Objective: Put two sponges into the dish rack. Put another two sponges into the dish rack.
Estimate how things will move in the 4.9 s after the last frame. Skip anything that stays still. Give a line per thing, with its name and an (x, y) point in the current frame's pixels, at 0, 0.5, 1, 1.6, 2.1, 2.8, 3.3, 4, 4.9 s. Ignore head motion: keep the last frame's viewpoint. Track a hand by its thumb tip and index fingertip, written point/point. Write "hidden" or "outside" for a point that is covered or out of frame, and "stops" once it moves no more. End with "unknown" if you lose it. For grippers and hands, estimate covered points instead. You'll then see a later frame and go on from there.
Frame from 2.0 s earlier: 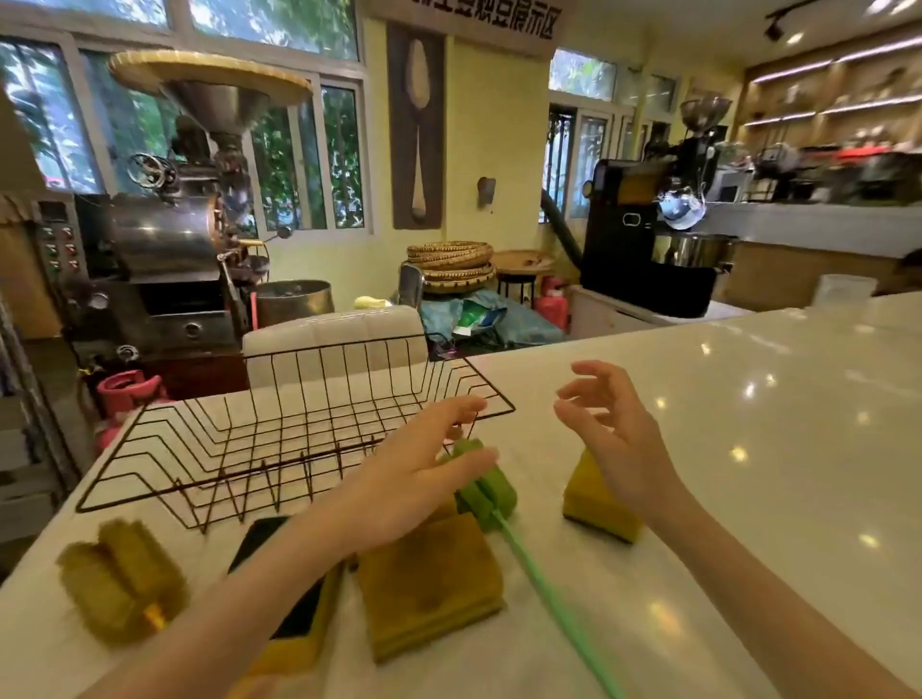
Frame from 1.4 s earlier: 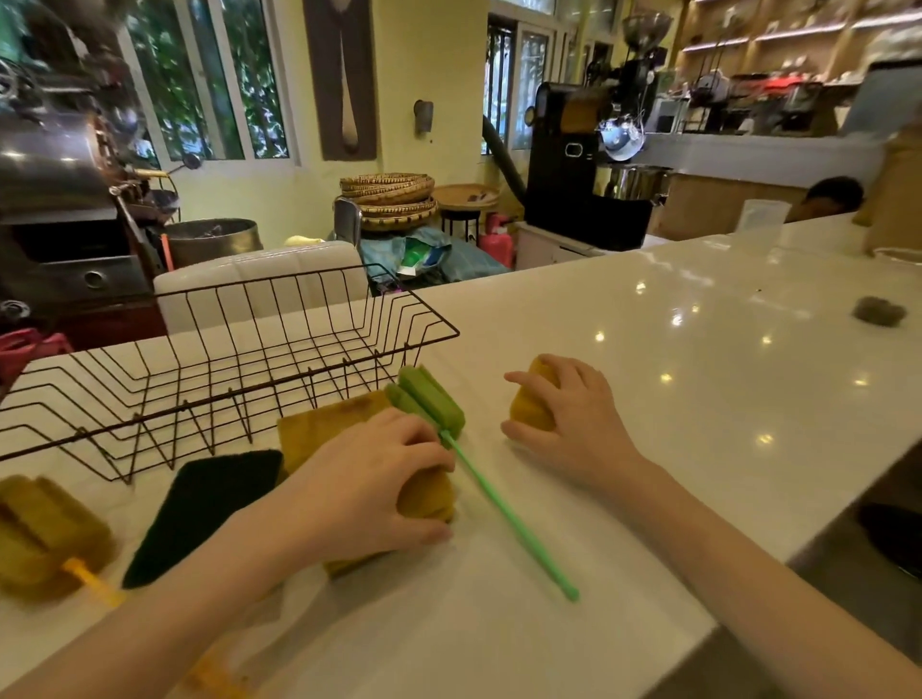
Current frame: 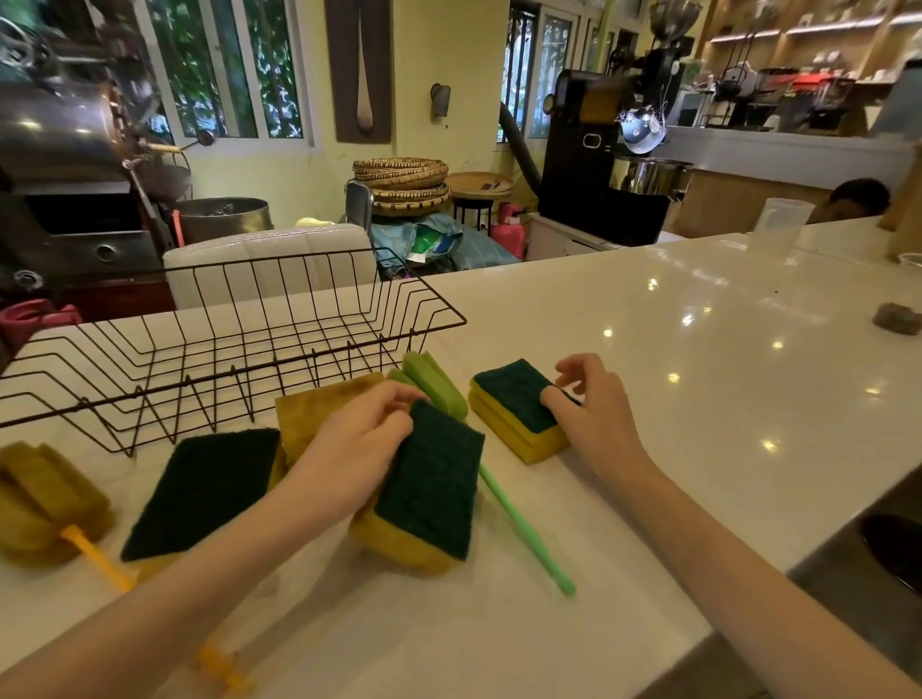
yellow sponge with green scouring pad: (519, 409) (527, 423) (532, 426) (497, 291) (369, 246) (352, 310) stops
yellow sponge with green scouring pad: (419, 486) (414, 514) (421, 512) (400, 302) (307, 301) (302, 317) (300, 317) (290, 319) (290, 319)
stained yellow sponge with green pad: (320, 414) (320, 414) (320, 414) (320, 414) (320, 414) (320, 414) (320, 414) (320, 414) (338, 423)
yellow sponge with dark green pad: (206, 494) (206, 494) (206, 494) (206, 494) (206, 494) (206, 494) (206, 494) (206, 494) (240, 501)
left hand: (415, 406)/(443, 398) (432, 442)/(447, 443) (427, 585)/(463, 464) (404, 337)/(431, 271) (312, 322)/(318, 272) (311, 335)/(313, 292) (315, 336)/(315, 301) (282, 451)/(286, 354) (263, 567)/(284, 425)
right hand: (543, 386)/(552, 365) (527, 401)/(517, 400) (531, 457)/(514, 409) (502, 322)/(478, 278) (374, 268)/(348, 225) (354, 325)/(332, 294) (348, 325)/(337, 308) (295, 459)/(271, 373) (320, 421)/(322, 387)

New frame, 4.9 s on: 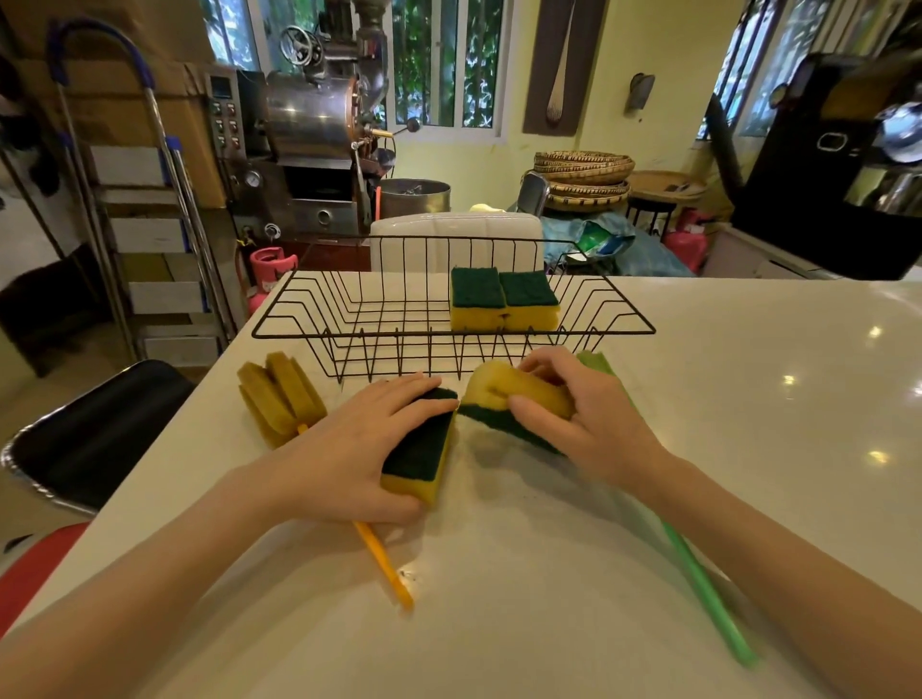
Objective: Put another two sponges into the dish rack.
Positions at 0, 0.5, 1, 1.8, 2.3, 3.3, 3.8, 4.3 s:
stained yellow sponge with green pad: (514, 404) (526, 438) (512, 463) (540, 390) (465, 268) (427, 294) (423, 301) (424, 302)
yellow sponge with dark green pad: (418, 447) (419, 449) (422, 448) (409, 403) (390, 276) (371, 311) stops
left hand: (436, 511)/(469, 392) (438, 511)/(470, 391) (447, 506)/(468, 393) (313, 441)/(361, 397) (400, 291)/(421, 223) (379, 322)/(393, 272) (379, 317)/(398, 261) (373, 321)/(397, 281)
right hand: (503, 397)/(508, 366) (539, 385)/(525, 371) (475, 495)/(458, 394) (541, 413)/(477, 343) (458, 273)/(431, 222) (420, 308)/(408, 259) (412, 315)/(400, 272) (411, 316)/(401, 274)

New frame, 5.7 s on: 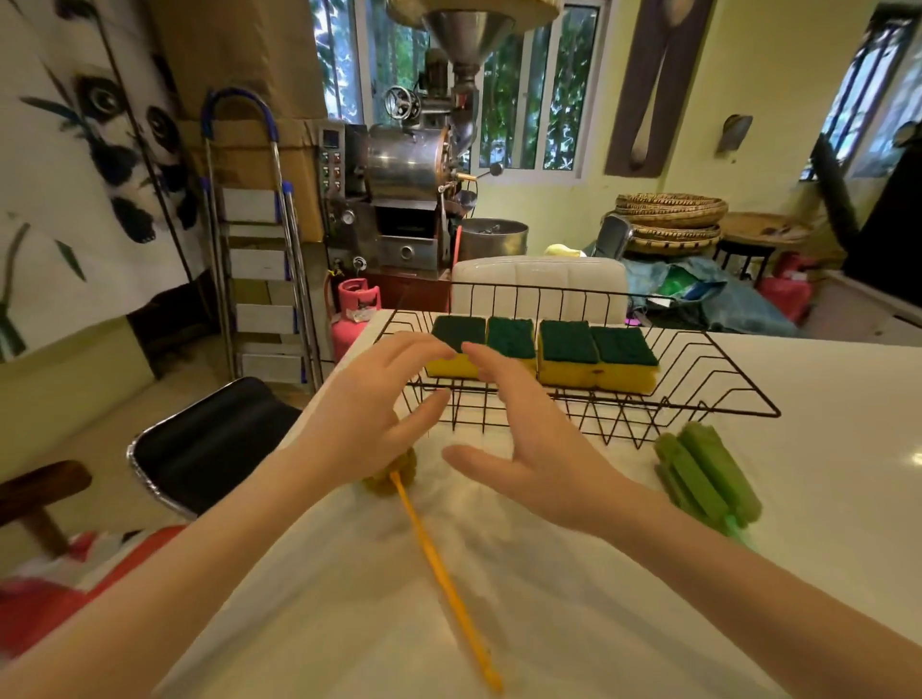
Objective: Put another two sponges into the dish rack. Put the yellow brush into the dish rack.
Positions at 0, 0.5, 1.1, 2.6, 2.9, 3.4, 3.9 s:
yellow sponge brush with orange handle: (402, 493) (408, 499) (446, 464) (507, 365) (506, 372) (515, 371) (554, 368)
left hand: (451, 393)/(459, 348) (416, 480)/(431, 433) (420, 490)/(427, 426) (476, 374)/(484, 348) (479, 370)/(487, 370) (484, 372)/(486, 371) (550, 367)/(554, 360)
right hand: (434, 442)/(453, 328) (418, 571)/(428, 523) (503, 486)/(483, 476) (566, 381)/(551, 390) (561, 399)/(548, 396) (583, 365)/(559, 346) (718, 451)/(725, 388)

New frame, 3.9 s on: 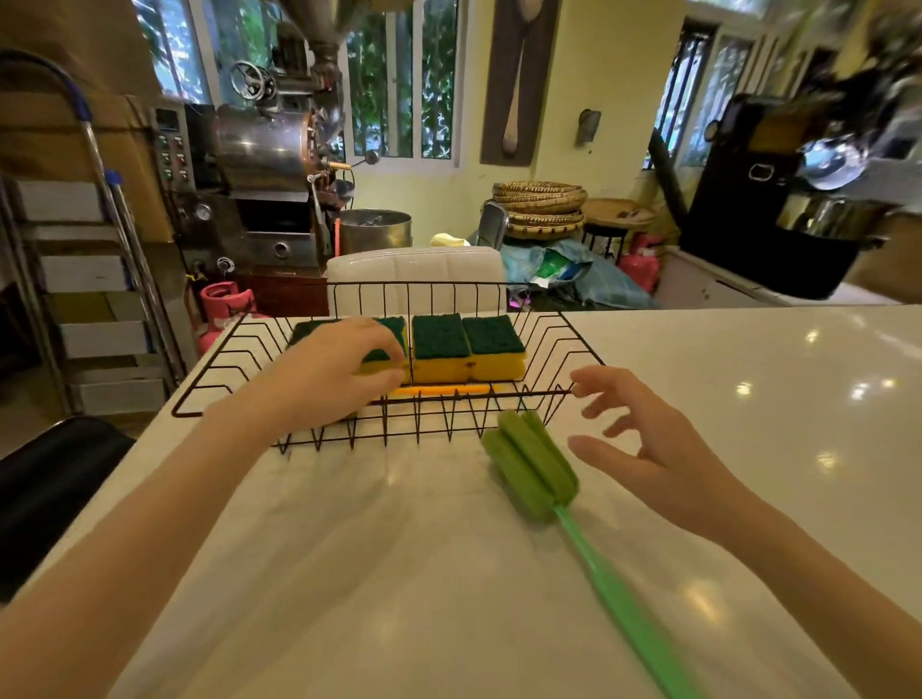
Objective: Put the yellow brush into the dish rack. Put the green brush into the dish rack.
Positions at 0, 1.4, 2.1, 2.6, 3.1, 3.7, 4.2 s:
green sponge brush with green handle: (568, 525) (590, 474) (504, 265) (509, 273) (447, 333) (443, 397) (443, 409)
left hand: (408, 370)/(414, 361) (556, 450)/(575, 410) (454, 228)/(470, 146) (463, 330)/(488, 319) (380, 354)/(397, 354) (394, 385)/(419, 398) (431, 375)/(410, 420)
right hand: (566, 435)/(567, 374) (566, 486)/(564, 497) (489, 268)/(476, 263) (505, 268)/(490, 254) (517, 319)/(490, 263) (506, 392)/(508, 384) (484, 369)/(503, 383)

